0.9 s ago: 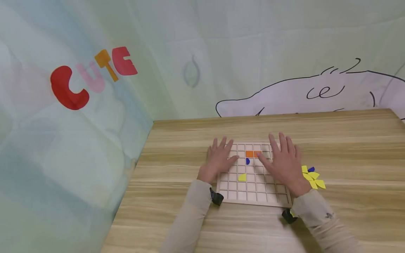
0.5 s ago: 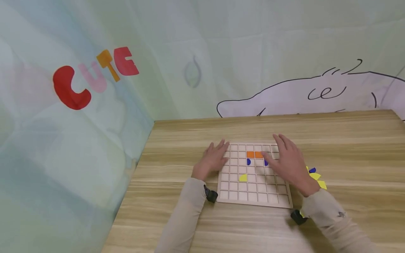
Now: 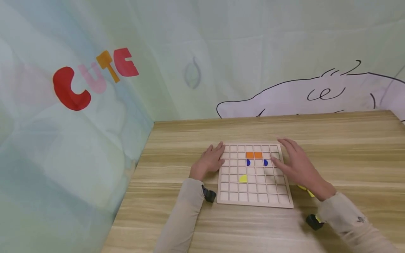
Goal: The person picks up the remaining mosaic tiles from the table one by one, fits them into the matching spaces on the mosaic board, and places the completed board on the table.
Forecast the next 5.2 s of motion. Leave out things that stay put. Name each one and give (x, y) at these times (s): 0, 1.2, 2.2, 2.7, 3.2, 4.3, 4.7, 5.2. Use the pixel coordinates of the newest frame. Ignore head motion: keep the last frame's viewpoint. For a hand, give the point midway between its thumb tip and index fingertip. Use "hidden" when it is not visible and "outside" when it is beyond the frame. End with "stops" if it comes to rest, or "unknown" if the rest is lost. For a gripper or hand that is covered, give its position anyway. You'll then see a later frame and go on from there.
yellow quarter-circle tile: (304, 171) (304, 171) (305, 170) (306, 170) (306, 171) (291, 163) (282, 164) (271, 167)
right hand: (265, 149) (291, 163) (293, 171) (294, 170) (294, 169) (283, 160) (274, 161) (263, 165)

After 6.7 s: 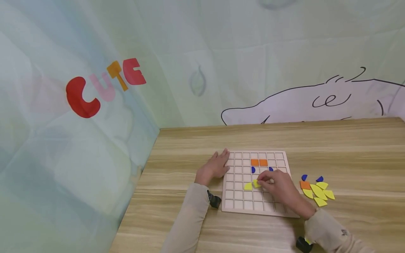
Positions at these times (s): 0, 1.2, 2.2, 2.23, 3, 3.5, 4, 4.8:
right hand: (249, 181) (248, 185) (259, 180) (260, 180) (275, 184) (290, 186) (298, 192) (300, 195)

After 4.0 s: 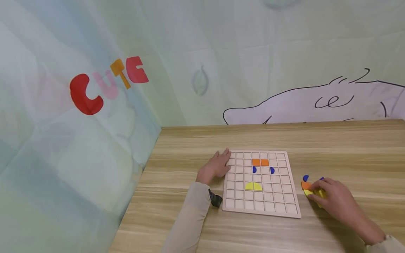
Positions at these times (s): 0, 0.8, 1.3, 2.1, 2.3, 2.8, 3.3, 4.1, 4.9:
yellow quarter-circle tile: (308, 193) (308, 194) (306, 192) (286, 183) (280, 181) (269, 184) (259, 187) (248, 194) (248, 193)
right hand: (299, 193) (301, 196) (299, 193) (279, 185) (273, 183) (263, 185) (253, 188) (241, 194) (239, 192)

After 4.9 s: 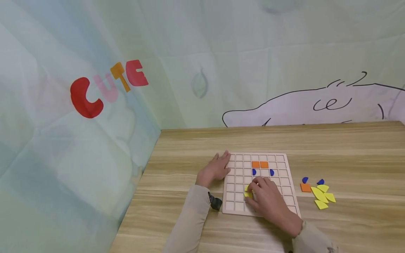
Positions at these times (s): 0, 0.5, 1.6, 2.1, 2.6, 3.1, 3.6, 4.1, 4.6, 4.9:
right hand: (239, 194) (238, 190) (261, 185) (284, 184) (303, 190) (318, 196) (321, 197) (321, 196) (323, 197) (321, 194)

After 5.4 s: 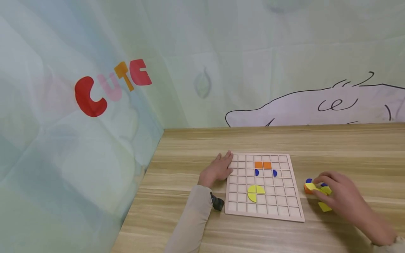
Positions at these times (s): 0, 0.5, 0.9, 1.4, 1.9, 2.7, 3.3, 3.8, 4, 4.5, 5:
yellow quarter-circle tile: (311, 186) (295, 186) (283, 190) (269, 197) (263, 199) stops
right hand: (303, 189) (288, 188) (276, 190) (261, 197) (255, 198) (255, 198) (257, 197) (281, 185) (292, 183) (306, 182) (316, 184)

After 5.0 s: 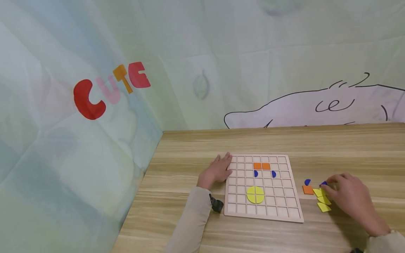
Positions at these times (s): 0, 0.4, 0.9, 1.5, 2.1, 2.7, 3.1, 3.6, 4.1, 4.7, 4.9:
blue semicircle tile: (323, 183) (324, 184) (321, 182) (319, 180) (300, 175) (279, 175) (268, 179) (260, 180) (258, 181) stops
right hand: (315, 184) (313, 184) (310, 181) (308, 181) (289, 175) (269, 175) (258, 179) (250, 181) stops

